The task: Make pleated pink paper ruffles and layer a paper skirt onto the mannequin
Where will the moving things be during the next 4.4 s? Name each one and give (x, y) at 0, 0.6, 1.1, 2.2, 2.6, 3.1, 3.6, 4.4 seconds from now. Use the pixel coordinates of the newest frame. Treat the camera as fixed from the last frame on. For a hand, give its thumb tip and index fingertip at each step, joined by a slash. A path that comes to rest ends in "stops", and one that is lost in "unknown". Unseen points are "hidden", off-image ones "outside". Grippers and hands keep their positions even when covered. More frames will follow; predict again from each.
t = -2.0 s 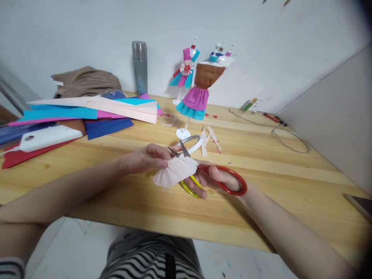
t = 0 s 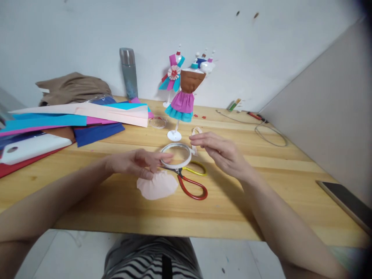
pleated pale pink paper ruffle: (158, 185) (157, 178) (160, 179) (168, 167) (167, 164) (178, 171) (175, 181) (165, 160)
white tape roll: (176, 156) (204, 140) (217, 139) stops
left hand: (151, 178)/(156, 180) (151, 172)/(157, 172) (156, 173)/(161, 174) (163, 165)/(165, 169) (159, 160)/(170, 159) (162, 146)/(163, 150) (173, 174)/(168, 177) (154, 155)/(161, 150)
right hand: (207, 147)/(191, 146) (224, 145)/(212, 150) (212, 137)/(205, 138) (174, 169)/(174, 175) (175, 169)/(176, 177) (189, 165)/(190, 166) (186, 171)/(188, 172) (181, 165)/(181, 169)

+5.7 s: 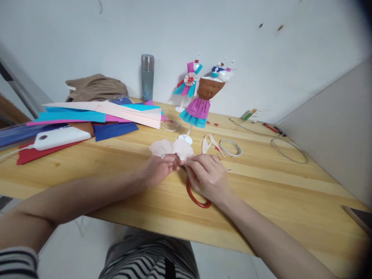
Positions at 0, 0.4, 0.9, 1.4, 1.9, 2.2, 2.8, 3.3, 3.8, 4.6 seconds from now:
pleated pale pink paper ruffle: (173, 149) (167, 147) (162, 137) (164, 136) (165, 136) (174, 145) (178, 152) (179, 154) (181, 155) (184, 162)
right hand: (190, 164)/(187, 166) (187, 166)/(183, 168) (183, 167)/(177, 149) (175, 173)/(186, 147) (183, 174)/(195, 143) (205, 155)/(196, 142) (186, 164)/(185, 165) (195, 160)/(191, 165) (194, 159)/(191, 165) (194, 160)/(195, 166)

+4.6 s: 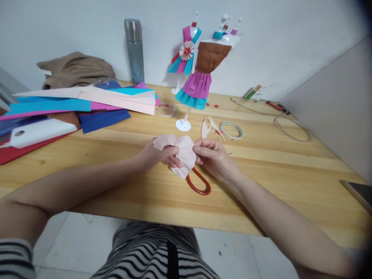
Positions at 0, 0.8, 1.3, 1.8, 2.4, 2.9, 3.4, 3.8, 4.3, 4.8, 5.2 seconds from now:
pleated pale pink paper ruffle: (181, 150) (185, 153) (185, 161) (184, 160) (185, 158) (183, 152) (187, 157) (188, 163) (189, 168) (189, 166) (190, 164)
left hand: (183, 149)/(181, 153) (186, 155)/(182, 161) (188, 164)/(182, 169) (188, 166)/(183, 170) (192, 153)/(180, 161) (185, 146)/(176, 155) (189, 154)/(177, 161) (191, 160)/(178, 164) (194, 168)/(180, 172) (190, 167)/(183, 170) (188, 151)/(185, 161)
right hand: (192, 147)/(193, 154) (194, 150)/(191, 155) (187, 154)/(184, 157) (182, 157)/(182, 160) (184, 156)/(181, 157) (189, 154)/(190, 157) (198, 145)/(191, 152) (195, 149)/(199, 158) (194, 151)/(192, 156) (191, 152)/(189, 157) (195, 146)/(197, 153)

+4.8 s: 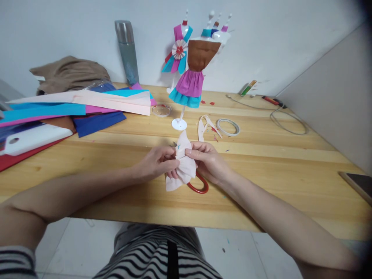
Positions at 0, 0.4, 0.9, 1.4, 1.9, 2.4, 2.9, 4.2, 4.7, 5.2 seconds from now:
pleated pale pink paper ruffle: (184, 165) (185, 164) (188, 158) (188, 159) (187, 154) (183, 150) (182, 147) (185, 157) (190, 157) (190, 157)
left hand: (185, 166)/(179, 170) (182, 150)/(181, 161) (174, 143)/(180, 141) (181, 159)/(187, 145) (179, 147)/(178, 148) (190, 147)/(180, 148) (185, 141)/(178, 146) (192, 154)/(182, 158) (189, 160)/(185, 154) (186, 155)/(187, 146)
right hand: (185, 151)/(185, 156) (190, 146)/(192, 152) (198, 138)/(205, 145) (197, 138)/(202, 143) (196, 138)/(200, 145) (194, 145)/(190, 151) (196, 145)/(193, 152) (196, 142)/(191, 147) (191, 148)/(192, 150) (191, 143)/(192, 149)

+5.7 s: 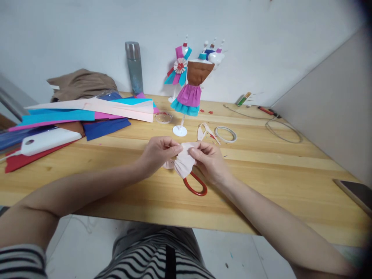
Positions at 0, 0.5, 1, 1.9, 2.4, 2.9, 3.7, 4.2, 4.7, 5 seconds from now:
pleated pale pink paper ruffle: (184, 160) (185, 161) (186, 165) (188, 160) (190, 156) (191, 153) (190, 163) (180, 153) (180, 150) (180, 150)
left hand: (186, 150)/(180, 155) (187, 150)/(179, 155) (189, 152)/(181, 159) (177, 140)/(182, 142) (169, 136)/(168, 131) (176, 139)/(176, 139) (186, 156)/(177, 162) (176, 144)/(170, 152) stops
right hand: (189, 150)/(191, 155) (200, 143)/(195, 152) (198, 142)/(200, 158) (203, 145)/(199, 147) (205, 144)/(201, 142) (208, 140)/(203, 138) (207, 133)/(190, 146) (187, 153)/(187, 160) (197, 147)/(195, 153) (187, 154)/(188, 160)

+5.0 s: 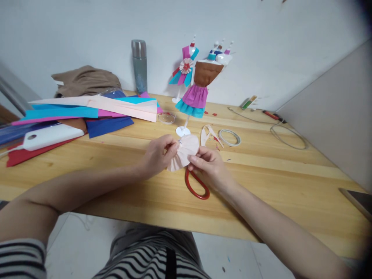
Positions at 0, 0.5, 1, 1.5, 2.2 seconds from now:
right hand: (191, 156)/(192, 162) (187, 158)/(193, 162) (191, 161)/(188, 164) (198, 158)/(198, 167) (188, 161)/(187, 168)

